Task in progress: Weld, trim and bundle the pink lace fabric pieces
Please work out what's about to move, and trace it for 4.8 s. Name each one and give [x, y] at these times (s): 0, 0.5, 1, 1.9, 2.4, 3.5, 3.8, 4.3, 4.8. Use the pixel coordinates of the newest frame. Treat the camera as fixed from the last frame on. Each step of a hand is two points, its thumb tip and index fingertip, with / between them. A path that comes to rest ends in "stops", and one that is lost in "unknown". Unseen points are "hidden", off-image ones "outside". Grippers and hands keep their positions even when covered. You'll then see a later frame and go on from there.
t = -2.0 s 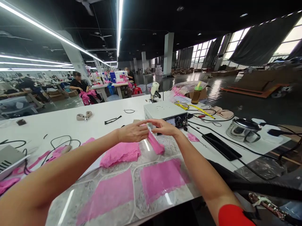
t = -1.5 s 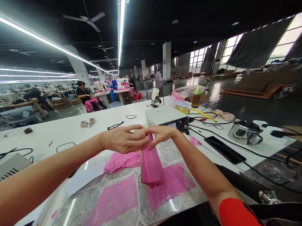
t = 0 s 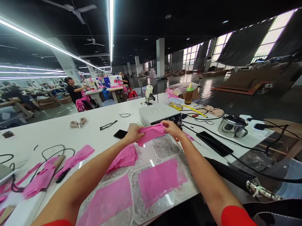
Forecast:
pink fabric stack with brown cardboard: [151, 133] [154, 136] [152, 141] [155, 136] [156, 144] [159, 146] [159, 146] stops
right hand: [160, 129]/[158, 127] [159, 125]/[158, 126] [156, 126]/[156, 129] [157, 137]/[156, 135] [162, 145]/[159, 147] [166, 151]/[159, 147] [168, 146]/[165, 145] [166, 154]/[164, 152] [180, 163]/[181, 164]

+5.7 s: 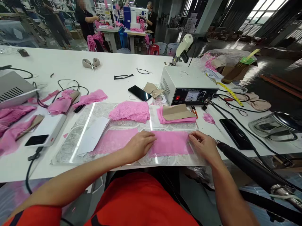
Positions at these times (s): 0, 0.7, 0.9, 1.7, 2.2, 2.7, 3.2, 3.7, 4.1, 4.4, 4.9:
sheer pink fabric piece: [172, 143] [174, 143] [175, 144] [169, 147] [166, 146] [165, 144] [164, 144] [165, 144] [168, 145] stops
left hand: [154, 143]/[159, 141] [158, 135]/[160, 135] [161, 134]/[161, 135] [157, 141]/[151, 144] [156, 141]/[148, 145] [156, 139]/[146, 146] [155, 137]/[145, 147] [155, 137]/[147, 147] [156, 137]/[150, 148] stops
right hand: [190, 136]/[189, 139] [194, 138]/[195, 140] [188, 138]/[187, 133] [158, 136]/[156, 131] [154, 130]/[154, 134] [157, 126]/[157, 129] [156, 128]/[156, 130] [157, 127]/[157, 129] [160, 126]/[159, 129] [161, 125]/[159, 128] [161, 128]/[161, 130]

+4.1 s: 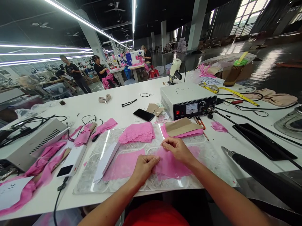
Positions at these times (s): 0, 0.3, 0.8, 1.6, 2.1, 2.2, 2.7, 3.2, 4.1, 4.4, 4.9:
sheer pink fabric piece: [171, 164] [171, 164] [172, 165] [169, 164] [170, 163] [170, 163] [170, 163] [168, 165] [166, 160] [164, 157] [160, 160]
left hand: [160, 157]/[157, 169] [161, 156]/[157, 170] [160, 157]/[158, 170] [157, 154]/[159, 156] [156, 153]/[157, 156] [156, 153]/[157, 157] [155, 156]/[159, 158] [153, 159]/[158, 157] [156, 145]/[157, 147] [158, 141]/[158, 143] [151, 146]/[153, 148]
right hand: [162, 145]/[163, 148] [163, 144]/[163, 147] [163, 146]/[165, 148] [161, 147]/[162, 148] [163, 145]/[164, 147] [163, 145]/[165, 147] [165, 144]/[167, 147] [163, 148]/[165, 150] [170, 140]/[172, 142] [171, 139]/[173, 140] [162, 141]/[165, 142]

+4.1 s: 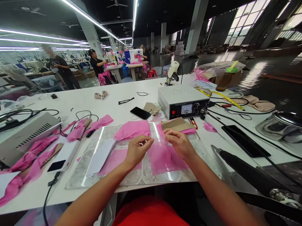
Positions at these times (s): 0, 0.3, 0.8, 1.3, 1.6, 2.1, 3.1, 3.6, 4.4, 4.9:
sheer pink fabric piece: [161, 155] [159, 153] [153, 155] [129, 159] [95, 153] [116, 158] [118, 154] [118, 157] [121, 162] [119, 164]
left hand: [152, 141]/[153, 143] [154, 138]/[155, 139] [147, 142]/[149, 144] [128, 150]/[130, 150] [98, 144]/[100, 143] [127, 170]/[132, 167] [128, 168]/[132, 164] [133, 166]/[134, 167] [108, 173]/[112, 169] [102, 175]/[106, 171]
right hand: [166, 137]/[167, 139] [167, 136]/[168, 137] [158, 137]/[161, 138] [139, 140]/[143, 140] [110, 133]/[114, 133] [135, 153]/[138, 155] [134, 152]/[136, 153] [135, 153]/[137, 153] [140, 157]/[137, 160] [140, 158]/[138, 160]

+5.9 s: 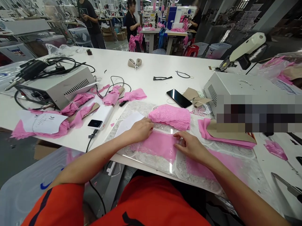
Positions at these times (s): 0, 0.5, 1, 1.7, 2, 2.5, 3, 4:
sheer pink fabric piece: [158, 144] [162, 145] [162, 145] [163, 142] [162, 143] [166, 174] [173, 178] hidden
sheer pink fabric piece: [215, 166] [215, 166] [215, 166] [215, 166] [210, 162] [217, 165] [217, 167] [213, 165]
left hand: [151, 129]/[150, 133] [169, 135]/[174, 132] [175, 135]/[177, 135] [177, 130]/[175, 131] [172, 129]/[171, 132] [198, 161]/[194, 146] [198, 155]/[197, 159] [187, 150]/[188, 153]
right hand: [177, 144]/[174, 138] [182, 140]/[178, 140] [223, 143]/[218, 143] [202, 144]/[196, 140] [194, 143]/[191, 144] [205, 146]/[203, 147] [205, 149]/[203, 151] [203, 144]/[202, 146]

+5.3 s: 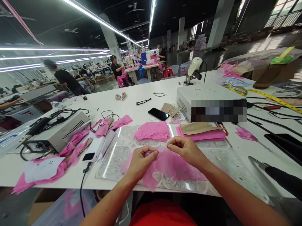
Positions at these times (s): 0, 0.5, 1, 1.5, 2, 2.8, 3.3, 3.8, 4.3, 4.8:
sheer pink fabric piece: [165, 164] [159, 168] [146, 163] [115, 149] [141, 159] [145, 151] [199, 140] [224, 143] [189, 160] [194, 158]
left hand: [159, 152]/[158, 154] [152, 156]/[152, 159] [142, 152]/[143, 154] [120, 139]/[121, 141] [143, 148]/[146, 151] [161, 138]/[167, 138] [192, 140]/[194, 136] [211, 138]/[212, 139] [174, 150]/[182, 154] [184, 153]/[193, 151]
right hand: [167, 146]/[168, 149] [162, 150]/[166, 154] [154, 149]/[157, 151] [130, 147]/[133, 150] [153, 159]/[156, 164] [159, 146]/[159, 140] [204, 140]/[205, 141] [235, 135]/[232, 134] [187, 172]/[182, 173] [203, 152]/[203, 154]

